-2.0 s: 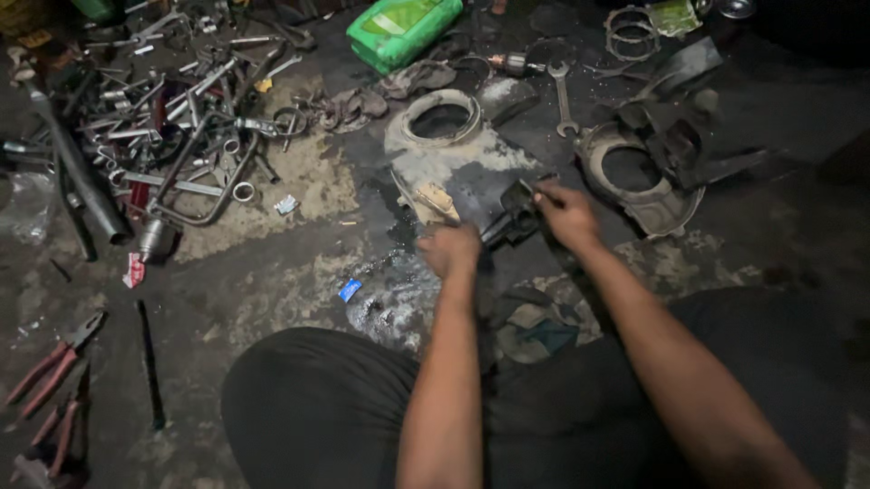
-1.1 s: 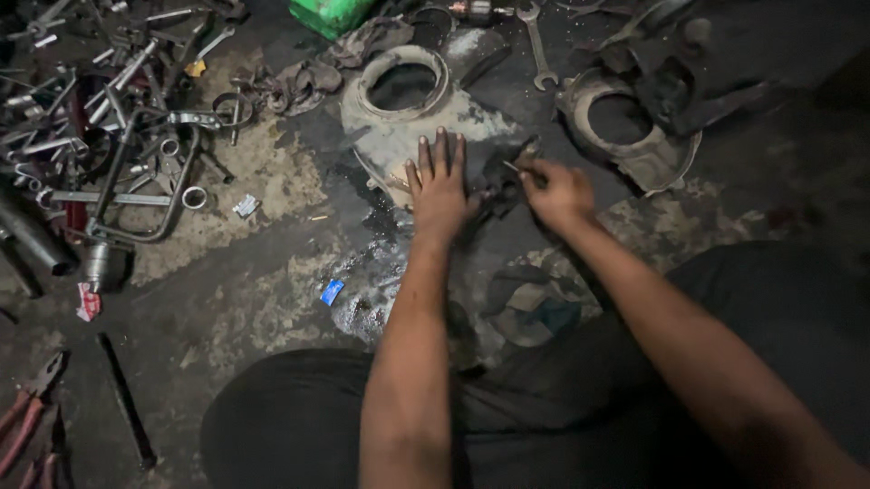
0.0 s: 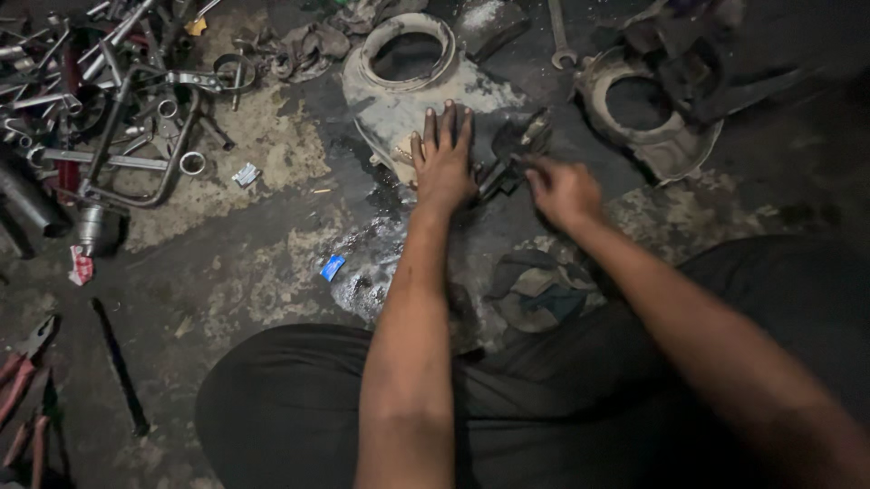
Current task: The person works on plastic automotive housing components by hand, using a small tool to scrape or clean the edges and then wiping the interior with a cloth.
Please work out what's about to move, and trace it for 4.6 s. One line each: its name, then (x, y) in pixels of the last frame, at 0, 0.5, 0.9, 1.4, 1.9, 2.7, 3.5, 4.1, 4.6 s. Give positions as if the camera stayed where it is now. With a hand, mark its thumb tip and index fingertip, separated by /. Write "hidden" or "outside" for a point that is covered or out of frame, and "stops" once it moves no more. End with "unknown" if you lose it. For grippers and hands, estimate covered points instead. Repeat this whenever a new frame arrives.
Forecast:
small thin metal scraping tool: (525, 163) (530, 161) (534, 157) (528, 164) (517, 160) (527, 165) (521, 183) (523, 183) (520, 192)
right hand: (532, 176)/(532, 162) (540, 169)/(532, 168) (539, 159)/(540, 152) (536, 165)/(533, 166) (527, 159)/(516, 157) (531, 171)/(531, 160) (522, 193)/(535, 181) (526, 188)/(543, 164) (519, 197)/(541, 181)

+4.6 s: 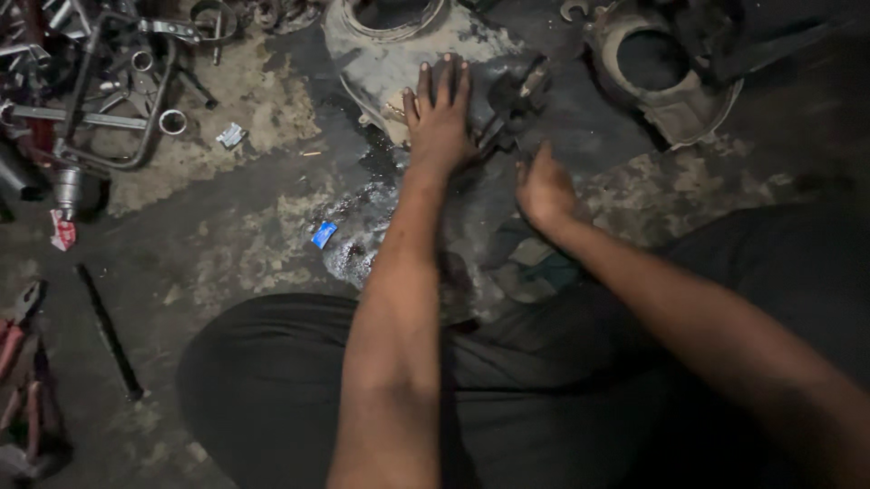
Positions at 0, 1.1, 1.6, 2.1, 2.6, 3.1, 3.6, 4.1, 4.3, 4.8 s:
small thin metal scraping tool: (522, 160) (528, 150) (554, 127) (536, 129) (536, 127) (539, 134) (532, 130) stops
left hand: (479, 143)/(463, 62) (490, 146)/(461, 58) (483, 153)/(461, 67) (476, 151)/(451, 63) (466, 133)/(456, 66) (458, 124)/(453, 67) (459, 126)/(452, 68) (458, 136)/(451, 69) (448, 131)/(453, 67) (454, 124)/(456, 63)
right hand: (521, 165)/(545, 149) (527, 155)/(542, 151) (554, 126)/(601, 95) (538, 133)/(556, 124) (543, 131)/(554, 123) (540, 131)/(562, 123) (531, 127)/(549, 101) (534, 124)/(558, 104) (536, 138)/(568, 119) (532, 138)/(543, 121)

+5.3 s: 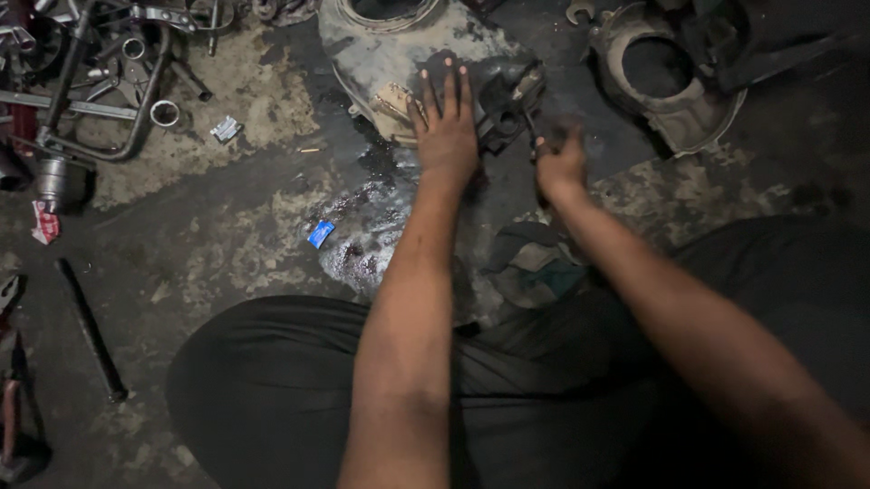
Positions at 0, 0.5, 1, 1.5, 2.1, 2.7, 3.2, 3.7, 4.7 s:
small thin metal scraping tool: (533, 130) (544, 114) (551, 113) (587, 104) (585, 108) (569, 114) (561, 119) (560, 122) (538, 126)
left hand: (459, 130)/(460, 70) (470, 141)/(459, 69) (467, 144)/(458, 71) (470, 144)/(460, 72) (474, 152)/(460, 76) (467, 143)/(460, 76) (469, 154)/(460, 76) (497, 163)/(462, 69) (479, 136)/(466, 71)
right hand: (541, 141)/(566, 122) (544, 125)/(535, 116) (556, 95)/(540, 122) (606, 75)/(570, 123) (604, 77)/(558, 129) (554, 101)/(549, 133) (535, 137)/(543, 148) (554, 116)/(564, 126) (533, 137)/(545, 126)

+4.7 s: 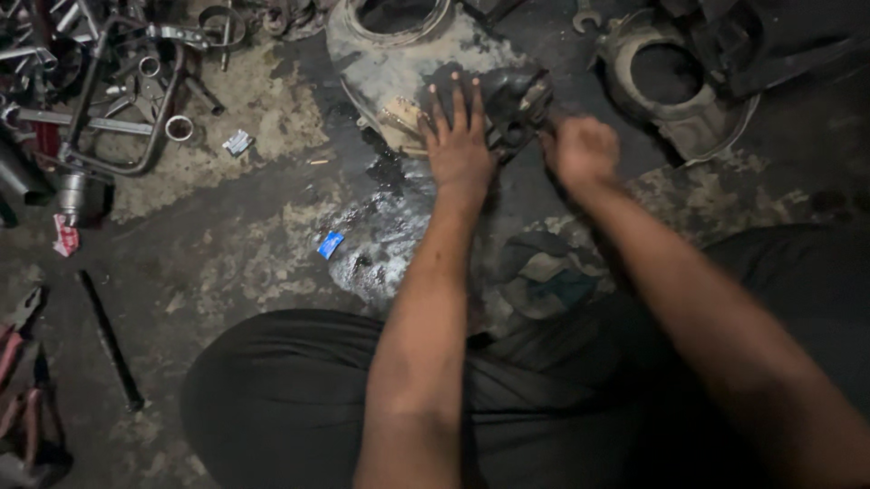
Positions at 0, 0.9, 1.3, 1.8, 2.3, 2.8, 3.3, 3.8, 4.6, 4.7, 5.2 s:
small thin metal scraping tool: (548, 129) (543, 133) (541, 133) (541, 126) (539, 130) (512, 154) (560, 109) (568, 127) (571, 154) (592, 159) (585, 143)
left hand: (487, 141)/(475, 75) (489, 143)/(478, 85) (491, 137)/(479, 79) (494, 144)/(480, 78) (493, 139)/(477, 72) (493, 129)/(480, 73) (501, 134)/(482, 74) (506, 145)/(485, 83) (513, 141)/(487, 78) (506, 139)/(490, 78) (496, 189)/(520, 143)
right hand: (543, 140)/(555, 130) (544, 147)/(553, 140) (541, 144)/(565, 144) (541, 128)/(562, 130) (543, 126)/(547, 135) (526, 138)/(529, 129) (558, 115)/(567, 117) (569, 138)/(574, 134) (561, 160)/(585, 160) (580, 159)/(599, 152) (574, 134)/(577, 166)

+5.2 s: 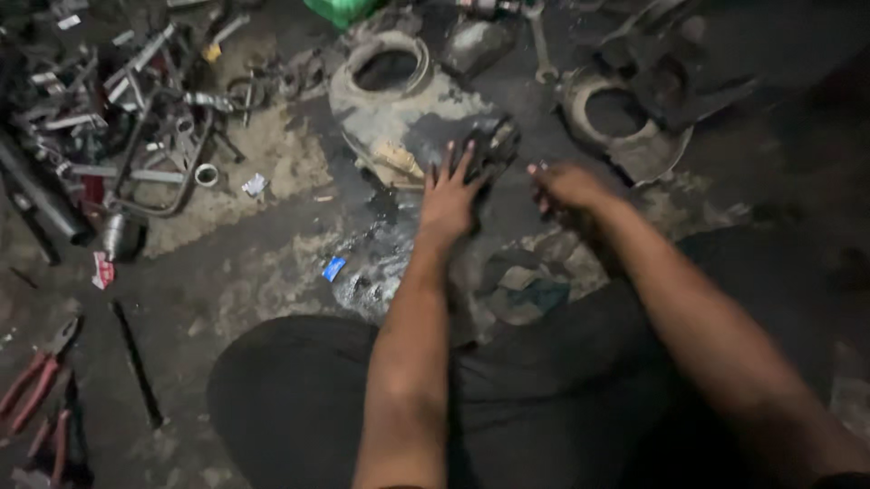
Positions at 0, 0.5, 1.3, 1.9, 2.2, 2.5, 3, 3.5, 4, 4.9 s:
dusty grey plastic housing with round opening: (415, 120) (427, 139) (429, 133) (429, 130) (428, 131) (430, 128) (425, 131) stops
small thin metal scraping tool: (542, 177) (530, 214) (518, 187) (556, 179) (529, 182) (525, 181) (522, 179) (527, 174) (529, 172) (517, 180)
left hand: (469, 217)/(486, 178) (460, 232)/(461, 220) (479, 184)/(486, 171) (477, 206)/(425, 137) stops
right hand: (532, 169)/(538, 197) (527, 217)/(528, 221) (514, 190)/(517, 182) (548, 162)/(544, 170) (526, 193)/(541, 166) (515, 191)/(518, 176) (515, 183)/(515, 179) (520, 178)/(520, 176) (521, 175)/(519, 172) (509, 180)/(508, 180)

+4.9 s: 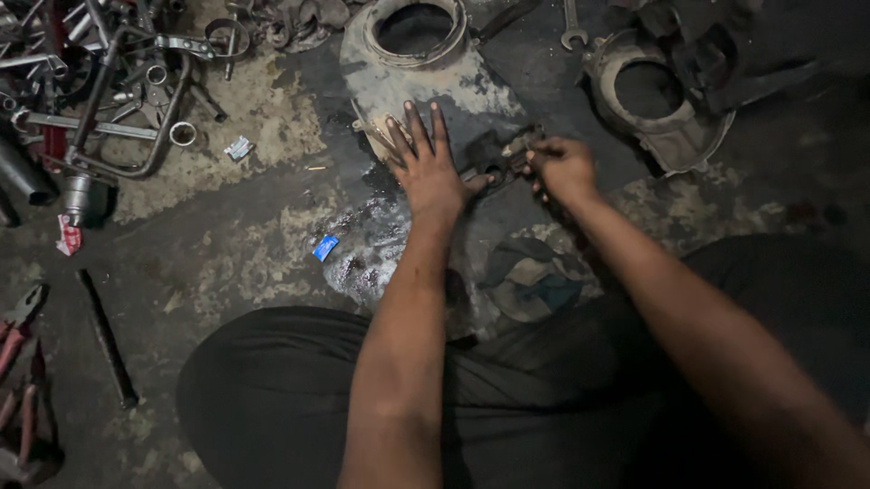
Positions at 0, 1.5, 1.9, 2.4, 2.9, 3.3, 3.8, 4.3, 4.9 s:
right hand: (529, 154)/(528, 153) (534, 165)/(546, 145) (544, 166)/(548, 149) (546, 165)/(545, 146) (546, 160)/(549, 160) (537, 168)/(528, 155) (524, 159)/(533, 146) (538, 155)/(536, 156) (536, 158)/(534, 160)

